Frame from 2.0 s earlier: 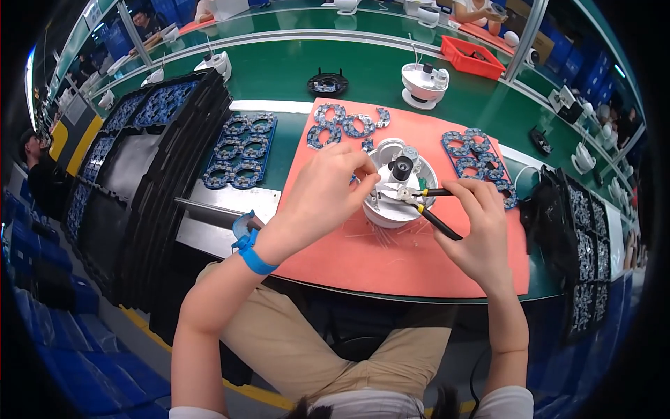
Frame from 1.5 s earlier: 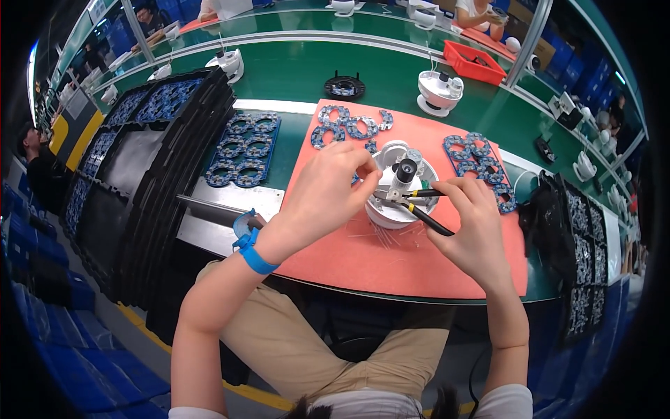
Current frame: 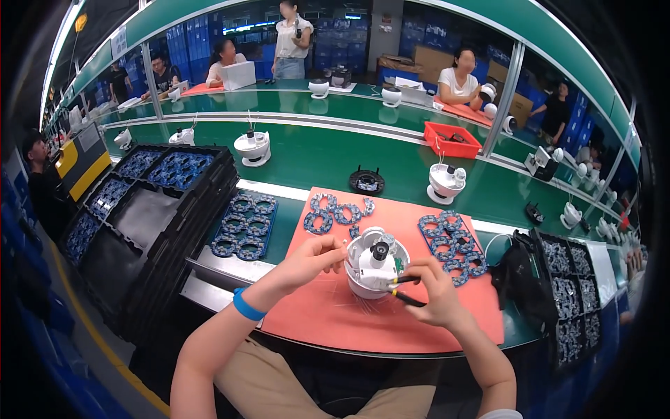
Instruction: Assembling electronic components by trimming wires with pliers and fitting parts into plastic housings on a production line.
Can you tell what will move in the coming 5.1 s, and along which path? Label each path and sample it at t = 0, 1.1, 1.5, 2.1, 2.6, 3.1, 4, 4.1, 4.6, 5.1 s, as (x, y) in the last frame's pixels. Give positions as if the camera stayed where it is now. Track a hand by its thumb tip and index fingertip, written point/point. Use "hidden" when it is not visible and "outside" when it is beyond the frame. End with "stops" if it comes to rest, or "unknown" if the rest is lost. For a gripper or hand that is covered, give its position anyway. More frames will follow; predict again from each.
black and yellow cutting pliers: (398, 287) (437, 185) (437, 188) (476, 188) (495, 188) (414, 286) (445, 208) (440, 209) (414, 213) (415, 214)
white camera housing: (375, 264) (435, 181) (429, 183) (497, 202) stops
white camera housing: (446, 182) (446, 182) (446, 182) (474, 191) (486, 175) (409, 231) (405, 242) stops
left hand: (345, 251)/(344, 260) (362, 297)/(357, 297) (364, 301)/(358, 301) (362, 297)/(354, 301) (364, 286)/(358, 289) (362, 282)/(358, 285) (392, 223)/(389, 221) (389, 215)/(385, 215) stops
right hand: (403, 303)/(406, 274) (445, 196)/(446, 183) (439, 196)/(444, 185) (485, 200)/(485, 187) (499, 189)/(497, 178) (420, 267)/(421, 262) (451, 225)/(450, 203) (447, 222)/(441, 202) (435, 220)/(419, 205) (435, 221)/(419, 207)

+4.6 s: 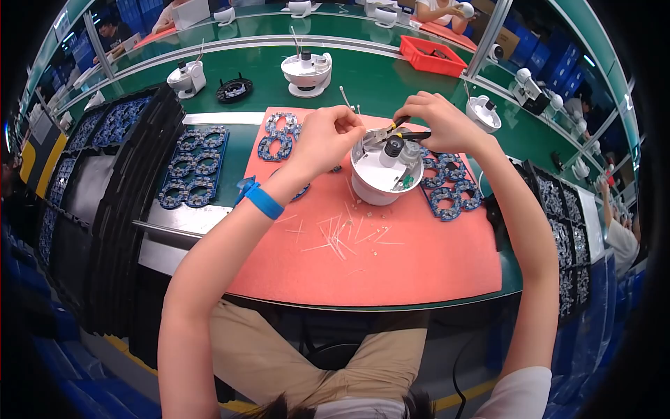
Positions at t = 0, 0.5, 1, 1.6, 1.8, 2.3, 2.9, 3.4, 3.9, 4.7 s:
black and yellow cutting pliers: (395, 131) (395, 132) (398, 129) (392, 214) (382, 209) (428, 101) (396, 94) (390, 113) (389, 191) (382, 121)
white camera housing: (385, 168) (386, 168) (385, 166) (387, 165) (385, 163) (431, 81) (494, 114) stops
white camera housing: (307, 73) (307, 73) (307, 73) (307, 73) (307, 73) (307, 73) (371, 77) (367, 79) (355, 152) (369, 162)
left hand: (362, 130)/(356, 131) (365, 130)/(360, 130) (352, 119)/(348, 122) (332, 214)/(328, 204) (330, 216)/(327, 205) (333, 216)/(330, 206) (332, 216)/(329, 206) (335, 215)/(335, 199) (367, 235)/(366, 219) (344, 128)/(332, 133)
right hand: (421, 140)/(401, 121) (420, 142)/(401, 124) (424, 135)/(410, 118) (403, 208)/(401, 191) (395, 202)/(396, 187) (439, 105)/(439, 98) (404, 103)/(404, 86) (400, 111)/(397, 102) (400, 186)/(395, 175) (409, 125)/(393, 105)

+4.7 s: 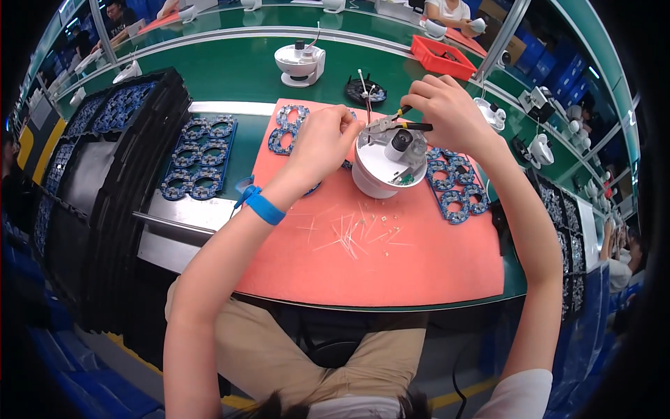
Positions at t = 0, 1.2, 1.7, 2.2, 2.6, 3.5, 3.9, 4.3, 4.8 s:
black and yellow cutting pliers: (399, 120) (437, 122) (436, 166) (426, 167) (364, 102) (393, 99) (423, 92) (415, 86) (435, 135)
white camera housing: (389, 162) (389, 160) (388, 162) (391, 127) (319, 61) stops
white camera housing: (299, 63) (299, 63) (299, 63) (299, 63) (299, 63) (299, 63) (406, 80) (406, 81) (402, 107)
left hand: (360, 125)/(347, 129) (349, 161)/(336, 163) (354, 212)/(344, 202) (352, 211)/(348, 200) (355, 210)/(351, 198) (353, 210)/(350, 199) (355, 209)/(349, 202) (352, 209)/(346, 202) (348, 209)/(343, 201)
right hand: (425, 127)/(411, 106) (427, 136)/(432, 141) (422, 172)/(419, 167) (424, 151)/(413, 146) (358, 79)/(354, 82) (386, 84)/(384, 85) (414, 104)/(425, 93) (414, 96)/(418, 83) (428, 135)/(429, 129)

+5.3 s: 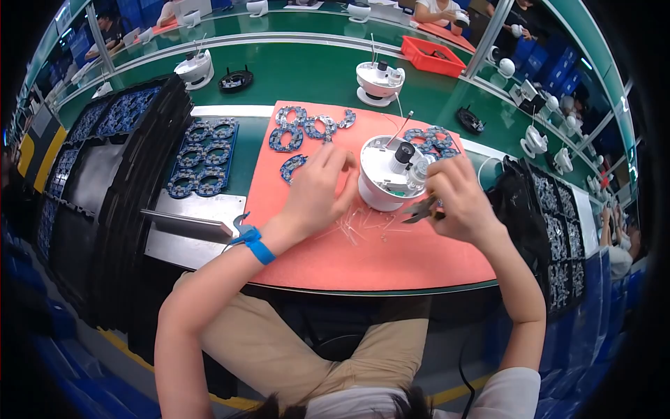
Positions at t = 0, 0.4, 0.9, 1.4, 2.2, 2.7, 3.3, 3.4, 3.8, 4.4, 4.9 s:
black and yellow cutting pliers: (427, 208) (434, 134) (409, 135) (412, 142) (409, 214) (428, 124) (385, 130) (369, 161) (392, 196) (346, 164) (393, 115)
white camera housing: (392, 173) (393, 179) (394, 176) (394, 175) (391, 174) (409, 92) stops
left hand: (355, 177)/(352, 169) (379, 143)/(382, 139) (380, 132)/(382, 128) (377, 133)/(381, 130) (345, 198)/(345, 178) (335, 209)/(336, 197) (343, 216)/(342, 199) (345, 215)/(343, 196) (346, 225)/(348, 220) (325, 204)/(324, 197) (332, 204)/(326, 176)
right hand: (435, 202)/(433, 189) (443, 147)/(443, 127) (424, 143)/(417, 126) (427, 153)/(420, 138) (417, 212)/(409, 193) (425, 121)/(421, 113) (375, 134)/(380, 121) (359, 163)/(363, 144) (337, 213)/(370, 154) (320, 196)/(338, 158) (380, 133)/(367, 118)

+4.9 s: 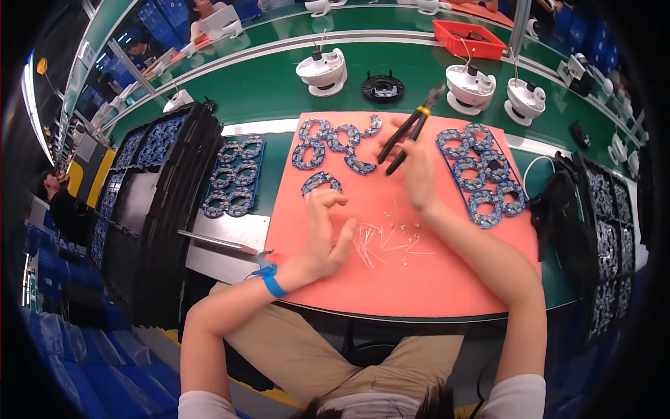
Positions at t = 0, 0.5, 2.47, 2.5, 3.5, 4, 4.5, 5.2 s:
bunch of thin white clippings: (374, 243) (374, 243) (374, 243) (374, 243) (374, 243) (372, 247) (336, 230) hidden
left hand: (353, 224)/(344, 196) (375, 235)/(377, 200) (392, 261)/(381, 216) (395, 264)/(387, 218) (388, 253)/(373, 202) (388, 232)/(375, 231) (340, 194)/(326, 230) (378, 280)/(395, 278)
right hand: (404, 142)/(391, 124) (419, 122)/(402, 128) (399, 125)/(385, 131) (400, 126)/(386, 131) (405, 122)/(390, 129) (411, 119)/(395, 125) (409, 118)/(392, 127) (407, 116)/(393, 123)

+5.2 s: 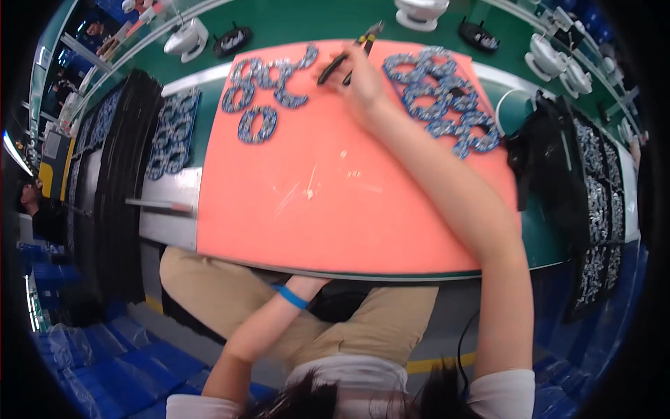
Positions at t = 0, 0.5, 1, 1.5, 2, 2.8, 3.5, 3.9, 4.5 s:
black and yellow cutting pliers: (358, 48) outside (415, 18) (400, 142) (367, 245) (396, 176) (374, 182) (435, 193) (353, 250)
white camera housing: (421, 10) (421, 10) (449, 9) (390, 73) (362, 169) (360, 177) (365, 173) stops
left hand: (333, 230)/(352, 227) (322, 227)/(338, 223) (320, 283)/(330, 285) (283, 255)/(278, 240) (274, 199)/(270, 183) (314, 187)/(312, 178) (315, 180)/(312, 173) (290, 231)/(292, 232) (320, 305)/(325, 281)
right hand: (343, 45)/(330, 55) (391, 21)/(407, 17) (433, 21)/(429, 7) (437, 116)/(423, 101) (410, 219)/(394, 203) (468, 187)/(442, 135) (443, 183)/(423, 157) (440, 208)/(453, 175) (394, 230)/(373, 222)

